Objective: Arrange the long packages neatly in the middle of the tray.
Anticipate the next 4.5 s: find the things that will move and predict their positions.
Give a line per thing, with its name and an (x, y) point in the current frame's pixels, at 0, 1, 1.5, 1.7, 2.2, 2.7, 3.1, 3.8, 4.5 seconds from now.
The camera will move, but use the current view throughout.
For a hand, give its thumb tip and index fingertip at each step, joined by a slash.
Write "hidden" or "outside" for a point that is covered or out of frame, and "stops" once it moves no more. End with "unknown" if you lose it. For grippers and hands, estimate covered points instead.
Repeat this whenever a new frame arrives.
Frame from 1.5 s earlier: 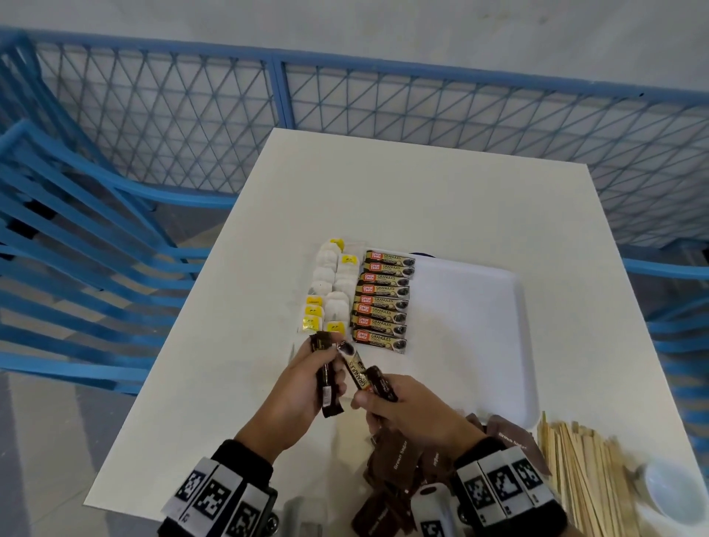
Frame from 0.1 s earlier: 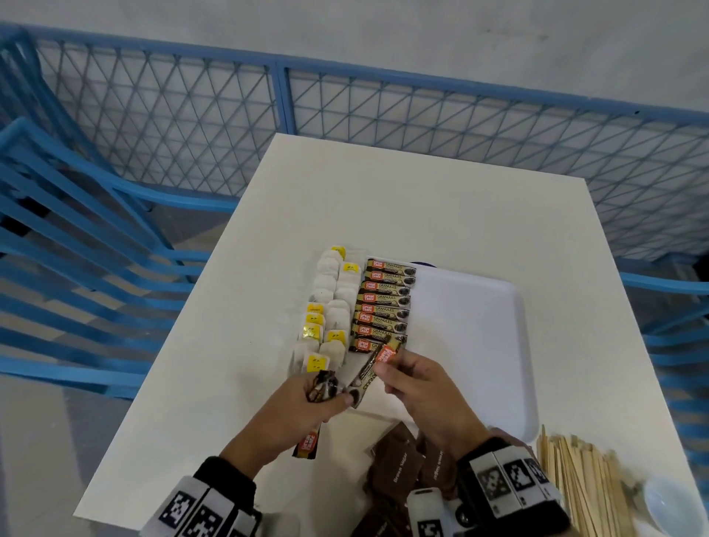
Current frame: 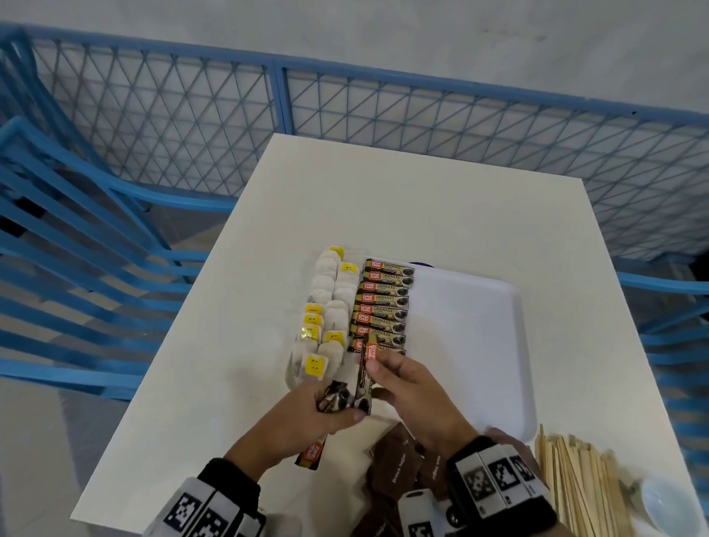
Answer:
black coffee stick sachet: (367, 374) (373, 364) (370, 358) stops
black coffee stick sachet: hidden hidden hidden hidden (323, 362) (354, 371) (366, 404) (373, 375) (369, 372)
black coffee stick sachets (bunch): (325, 419) (298, 400) (300, 400) (303, 399) (302, 374) (302, 384) (308, 385) (282, 382) (277, 380)
left hand: (365, 408)/(358, 412) (321, 375)/(324, 373) (320, 377)/(325, 372) (324, 373)/(330, 365) (331, 350)/(339, 342) (336, 372)/(333, 375) (344, 364)/(344, 371) (311, 359)/(311, 363) (292, 352)/(297, 349)
right hand: (366, 363)/(353, 363) (393, 365)/(403, 364) (386, 361)/(403, 349) (386, 357)/(402, 346) (339, 373)/(337, 389) (376, 363)/(373, 371) (352, 367)/(352, 374) (392, 380)/(390, 374) (386, 369)/(399, 368)

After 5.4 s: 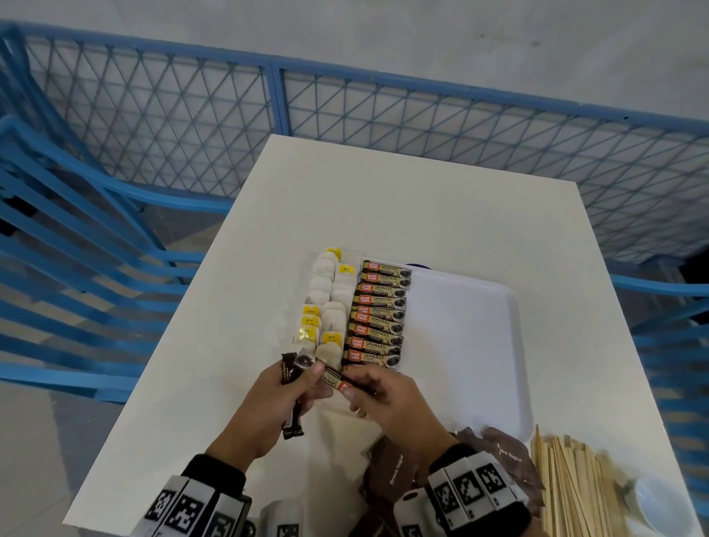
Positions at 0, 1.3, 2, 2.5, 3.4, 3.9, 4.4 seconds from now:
black coffee stick sachet: (326, 373) (365, 398) (361, 390) hidden hidden (364, 388) (364, 388)
black coffee stick sachets (bunch): (291, 395) (300, 390) (304, 401) (341, 388) (377, 414) (369, 411) (359, 403)
left hand: (322, 362)/(327, 364) (326, 396)/(327, 394) (306, 370)/(306, 372) (328, 396)/(336, 387) (387, 426)/(383, 410) (350, 406)/(342, 396) (345, 397)/(342, 395)
right hand: (344, 390)/(339, 376) (388, 402)/(385, 398) (381, 381)/(391, 373) (357, 386)/(353, 386) (373, 393)/(379, 378) (383, 406)/(376, 400) (374, 394)/(367, 391)

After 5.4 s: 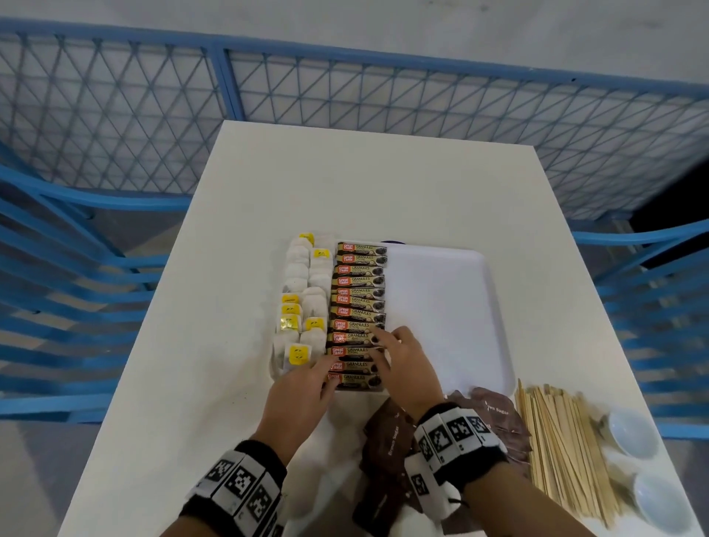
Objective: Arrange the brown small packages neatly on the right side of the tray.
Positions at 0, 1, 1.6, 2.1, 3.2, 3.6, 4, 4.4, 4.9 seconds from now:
stack of brown sugar packets: hidden (425, 421) (466, 419) (405, 410) (406, 410) (418, 412) (420, 408) (447, 390) (432, 387)
small bunch of brown sugar packets: hidden hidden hidden (494, 411) (495, 422) (496, 421) (511, 407) (472, 381) hidden
left hand: (340, 368)/(340, 347) (413, 430)/(411, 419) (478, 443)/(462, 408) (419, 423)/(409, 395) (413, 425)/(427, 401) (434, 428)/(437, 394) (437, 423)/(440, 391) (440, 380)/(450, 362) (428, 358)/(451, 354)
right hand: (372, 345)/(371, 322) (456, 454)/(455, 393) (464, 428)/(474, 419) (512, 498)/(483, 399) (496, 467)/(476, 407) (496, 429)/(481, 409) (517, 413)/(501, 396) (490, 385)/(473, 362) (449, 372)/(437, 347)

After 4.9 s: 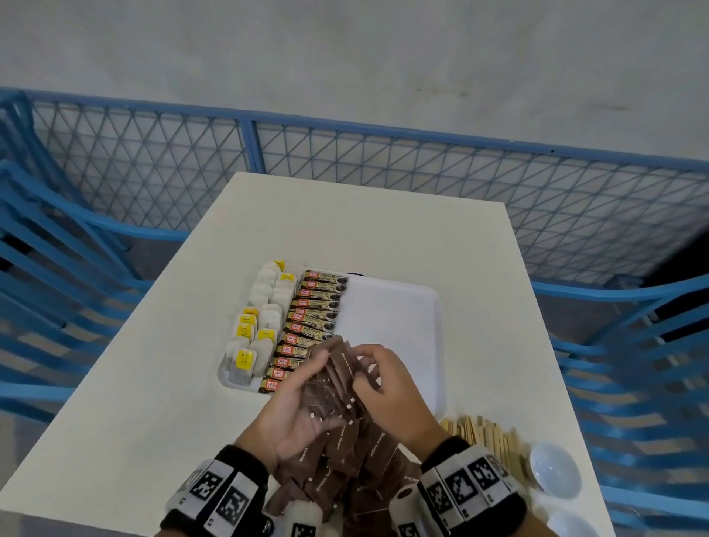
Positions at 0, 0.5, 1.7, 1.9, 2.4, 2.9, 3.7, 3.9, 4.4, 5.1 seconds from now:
stack of brown sugar packets: (331, 381) (297, 392) (283, 328) (289, 323) (282, 310) (281, 307) (293, 306) (295, 304) (297, 308) (302, 307)
brown sugar packet: hidden hidden (300, 309) (313, 303) (366, 278) (360, 273) (347, 250) stops
brown sugar packet: hidden hidden hidden hidden hidden hidden (300, 274) (305, 275) (374, 272) (384, 274)
left hand: (329, 353)/(355, 356) (307, 364)/(330, 359) (295, 330)/(307, 319) (311, 335)/(315, 309) (293, 304)/(298, 298) (291, 318)/(297, 297) (308, 299)/(308, 290) (311, 302)/(315, 292) (312, 309)/(313, 301) (312, 314)/(316, 299)
right hand: (355, 373)/(348, 351) (276, 450)/(283, 343) (303, 329)/(320, 329) (316, 326)/(330, 328) (373, 288)/(372, 287) (366, 278)/(372, 269) (312, 294)/(323, 307) (315, 311)/(322, 309) (382, 283)/(383, 279) (390, 279)/(394, 269)

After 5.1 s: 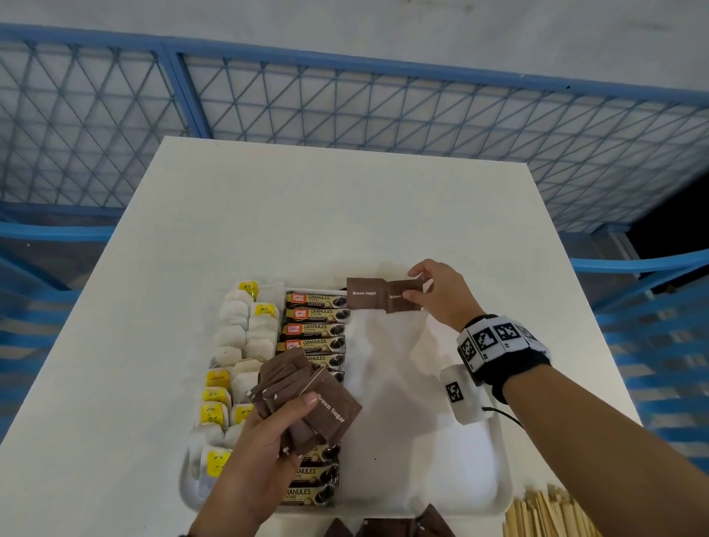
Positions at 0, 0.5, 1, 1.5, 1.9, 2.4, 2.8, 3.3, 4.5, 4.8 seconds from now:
stack of brown sugar packets: (302, 401) (305, 394) (292, 401) (288, 397) (282, 392) (282, 394) (276, 405) (298, 430) (303, 400) (301, 401)
brown sugar packet: (330, 406) (334, 399) (327, 384) (370, 308) (369, 299) stops
brown sugar packet: hidden hidden hidden hidden (397, 462) (397, 462) (397, 462) (399, 477) (358, 422) (400, 332)
left hand: (319, 401)/(323, 379) (321, 390)/(319, 366) (315, 394)/(312, 368) (304, 390)/(307, 364) (300, 393)/(309, 363) (300, 398)/(305, 367) (295, 402)/(300, 374) (319, 436)/(328, 411) (335, 417)/(331, 396) (328, 409)/(333, 396)
right hand: (407, 293)/(410, 277) (345, 351)/(352, 360) (336, 385)/(332, 359) (378, 312)/(379, 304) (380, 301)/(379, 289) (376, 296)/(378, 275) (381, 430)/(364, 399) (404, 463)/(392, 437) (365, 426)/(368, 413) (408, 338)/(414, 336)

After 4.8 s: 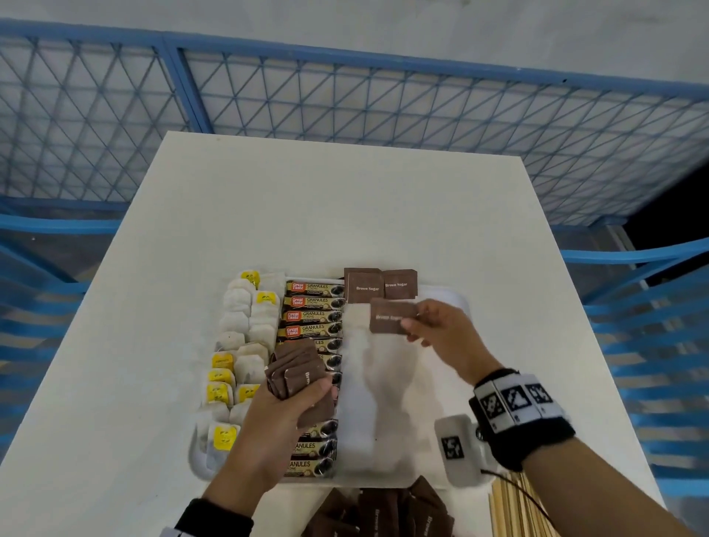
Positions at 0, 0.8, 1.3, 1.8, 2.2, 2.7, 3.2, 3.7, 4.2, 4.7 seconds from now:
brown sugar packet: (393, 317) (399, 287) (398, 289) (398, 289) (398, 289) (398, 289) (398, 289) (398, 289) (398, 289) hidden
brown sugar packet: hidden hidden (333, 377) (336, 360) (370, 314) (363, 297) stops
brown sugar packet: hidden hidden hidden hidden hidden (328, 390) (331, 385) (327, 370) (390, 312) (401, 296)
left hand: (326, 387)/(331, 375) (332, 389)/(334, 362) (336, 372)/(338, 350) (335, 375)/(339, 356) (322, 378)/(325, 361) (322, 385)/(321, 368) (325, 383)/(325, 361) (317, 374)/(316, 353) (303, 375)/(311, 361) (314, 379)/(314, 361)
right hand: (402, 324)/(407, 321) (406, 289)/(421, 281) (340, 370)/(347, 369) (352, 364)/(348, 357) (376, 327)/(381, 319) (370, 300)/(379, 291) (371, 299)/(389, 285) (333, 370)/(336, 382) (398, 325)/(399, 323) (411, 301)/(416, 298)

